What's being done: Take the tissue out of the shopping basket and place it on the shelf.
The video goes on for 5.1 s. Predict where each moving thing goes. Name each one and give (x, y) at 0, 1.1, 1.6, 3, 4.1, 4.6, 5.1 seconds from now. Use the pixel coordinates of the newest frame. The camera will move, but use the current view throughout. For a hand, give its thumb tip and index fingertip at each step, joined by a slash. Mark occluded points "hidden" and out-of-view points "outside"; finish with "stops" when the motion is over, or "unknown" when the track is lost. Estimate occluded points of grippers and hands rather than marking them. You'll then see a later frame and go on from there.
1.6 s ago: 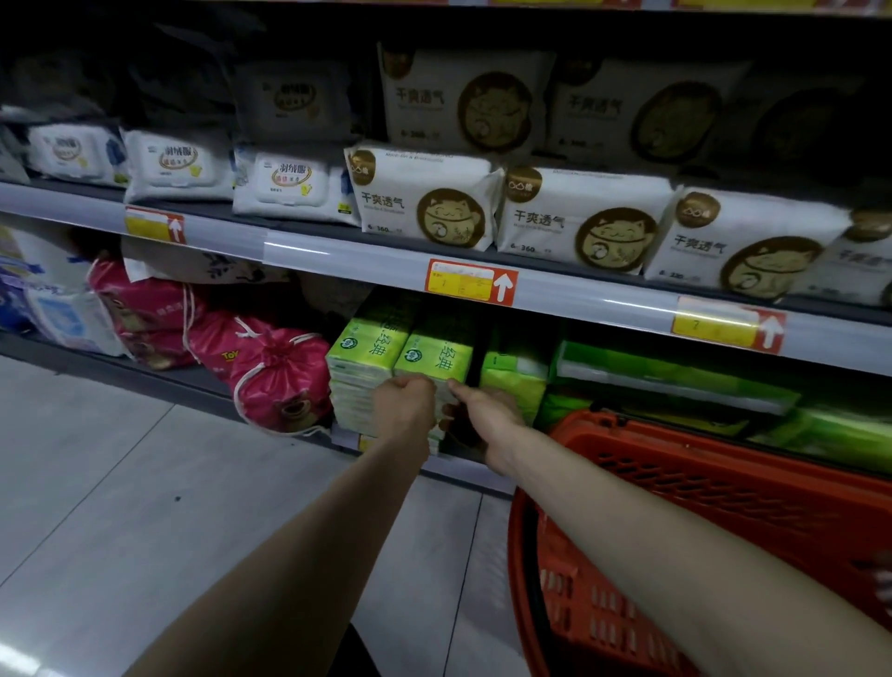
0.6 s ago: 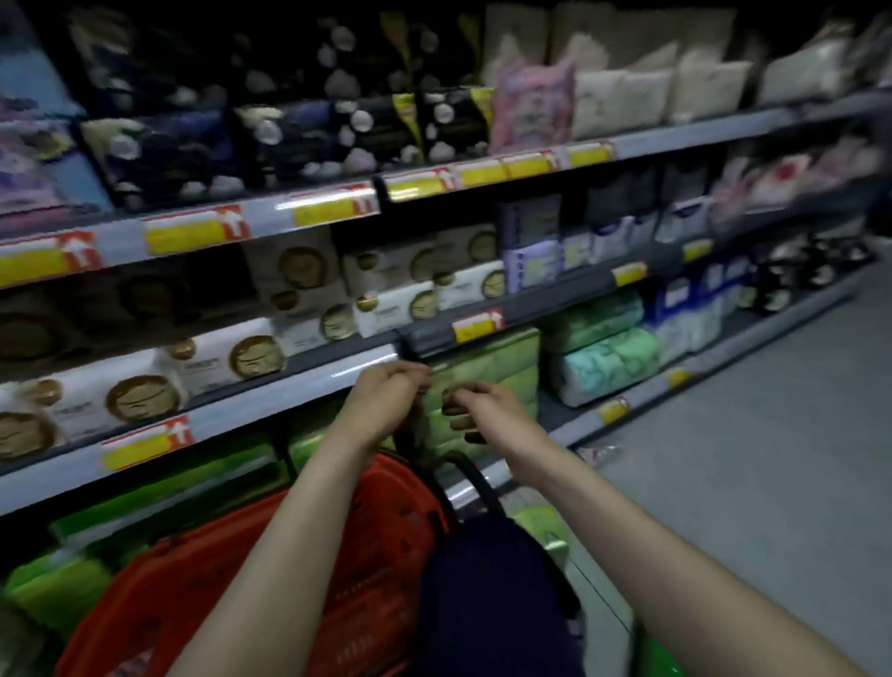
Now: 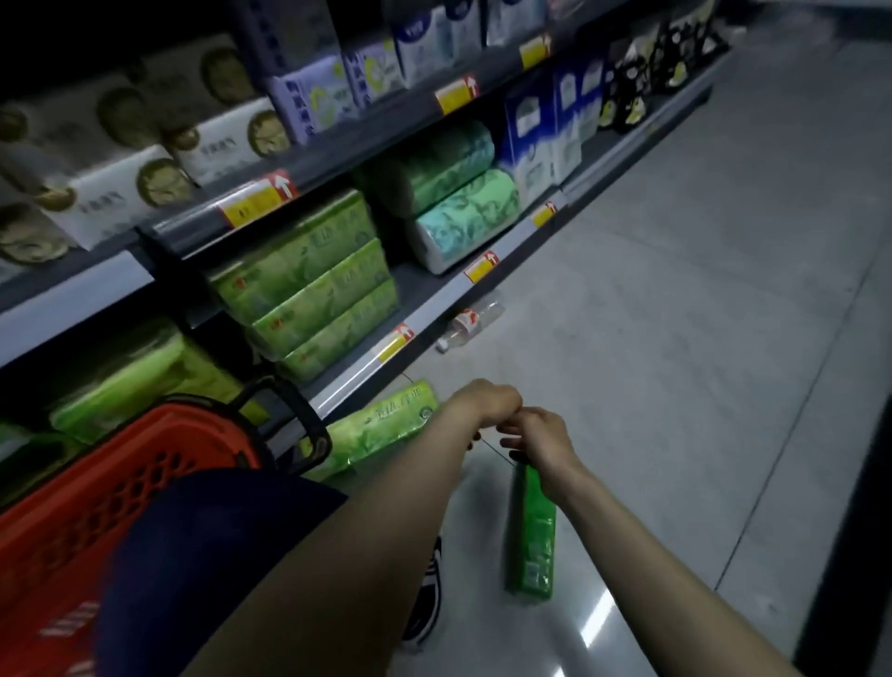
large light-green tissue multipack: (374, 430) (377, 425) (423, 334) (354, 289) (296, 257) (296, 250) (292, 247)
left hand: (513, 406)/(506, 418) (388, 447)/(388, 393) (430, 377)/(441, 297) (289, 289)/(309, 304) (209, 266)/(233, 292) (221, 292)/(239, 305) (238, 302)/(244, 303)
right hand: (509, 423)/(500, 422) (422, 438)/(407, 387) (476, 372)/(472, 300) (350, 253)/(393, 293) (284, 244)/(339, 263) (274, 300)/(304, 257) (280, 310)/(290, 266)

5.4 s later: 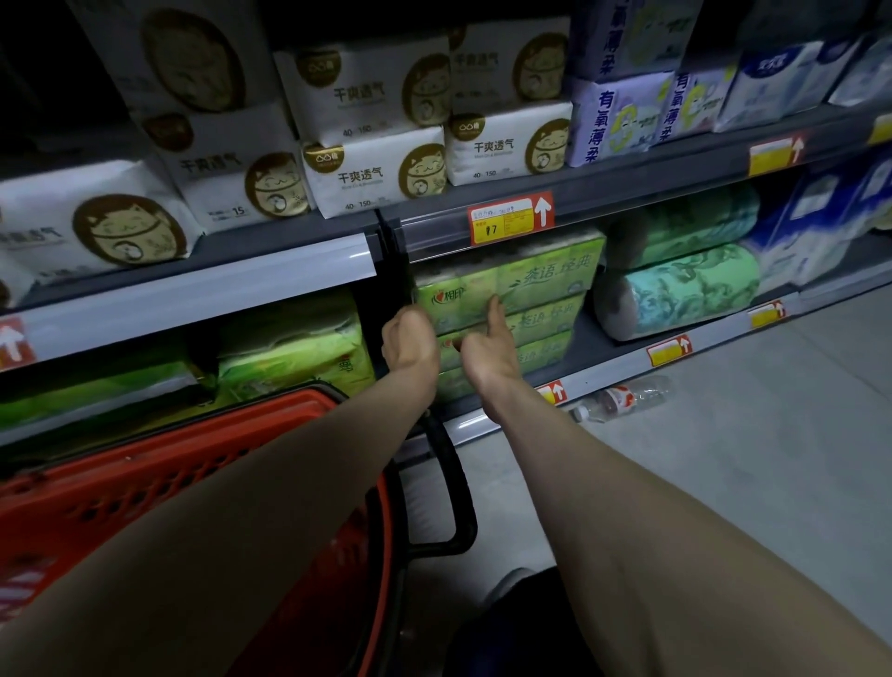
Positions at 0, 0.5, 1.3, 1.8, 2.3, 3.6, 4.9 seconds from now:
slim green pocket-tissue pack: outside outside outside outside (701, 674) outside outside
left hand: (420, 317)/(427, 314) (474, 331)/(493, 332) (836, 604)/(812, 601) outside (683, 667)/(656, 676) outside outside
right hand: (471, 345)/(495, 295) (498, 301)/(485, 317) (786, 646)/(779, 633) outside outside outside outside

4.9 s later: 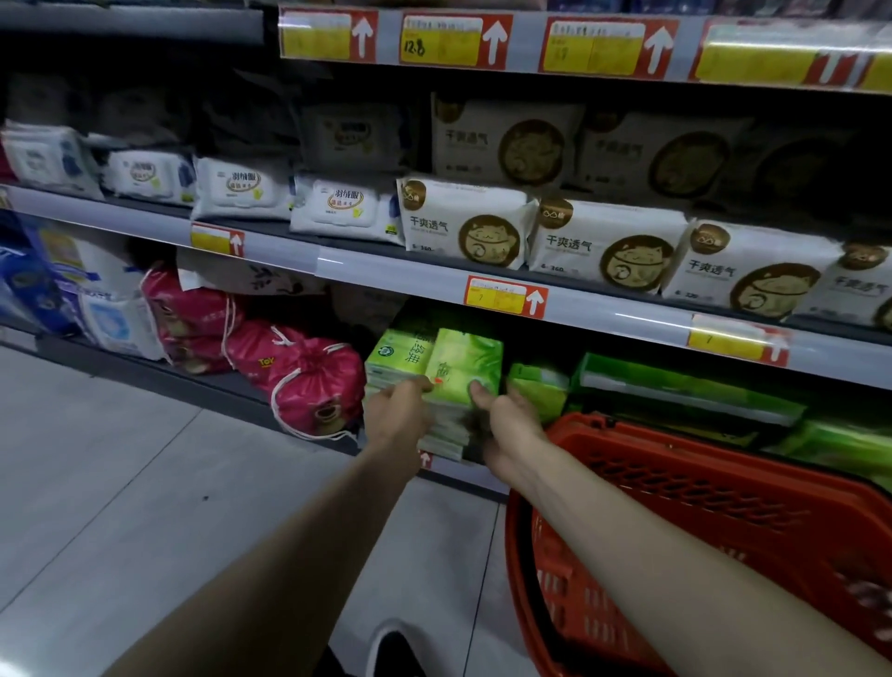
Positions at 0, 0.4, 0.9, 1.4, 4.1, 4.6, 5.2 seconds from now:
slim green pocket-tissue pack: (464, 371) (474, 368) (471, 354) (469, 358) (450, 359) stops
left hand: (431, 387)/(427, 389) (439, 387)/(436, 394) (437, 371)/(444, 366) (400, 364)/(437, 391) unknown
right hand: (463, 389)/(486, 369) (472, 400)/(506, 394) (467, 371)/(502, 372) (487, 363)/(496, 371) (448, 406)/(463, 395) (445, 417)/(452, 401) (669, 428)/(658, 426)

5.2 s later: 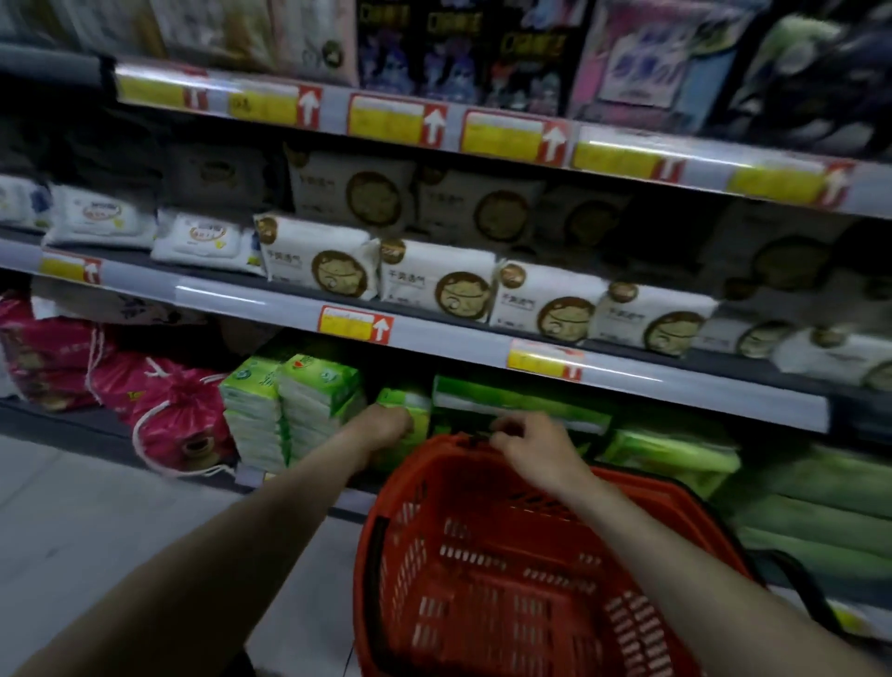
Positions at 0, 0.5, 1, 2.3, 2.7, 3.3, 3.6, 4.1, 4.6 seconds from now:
red plastic shopping basket: (537, 579) (541, 602) (514, 650) (525, 625) stops
left hand: (416, 424)/(411, 441) (493, 447)/(492, 419) (462, 494)/(466, 486) (481, 445)/(476, 428) (559, 468)/(561, 466) (666, 469)/(638, 471) (685, 479)/(654, 478) (805, 512)/(780, 506) (817, 504)/(808, 500)
right hand: (493, 439)/(488, 438) (562, 488)/(573, 442) (561, 517)/(548, 486) (552, 477)/(551, 460) (677, 505)/(677, 507) (668, 488)/(674, 490) (693, 500)/(690, 492) outside outside

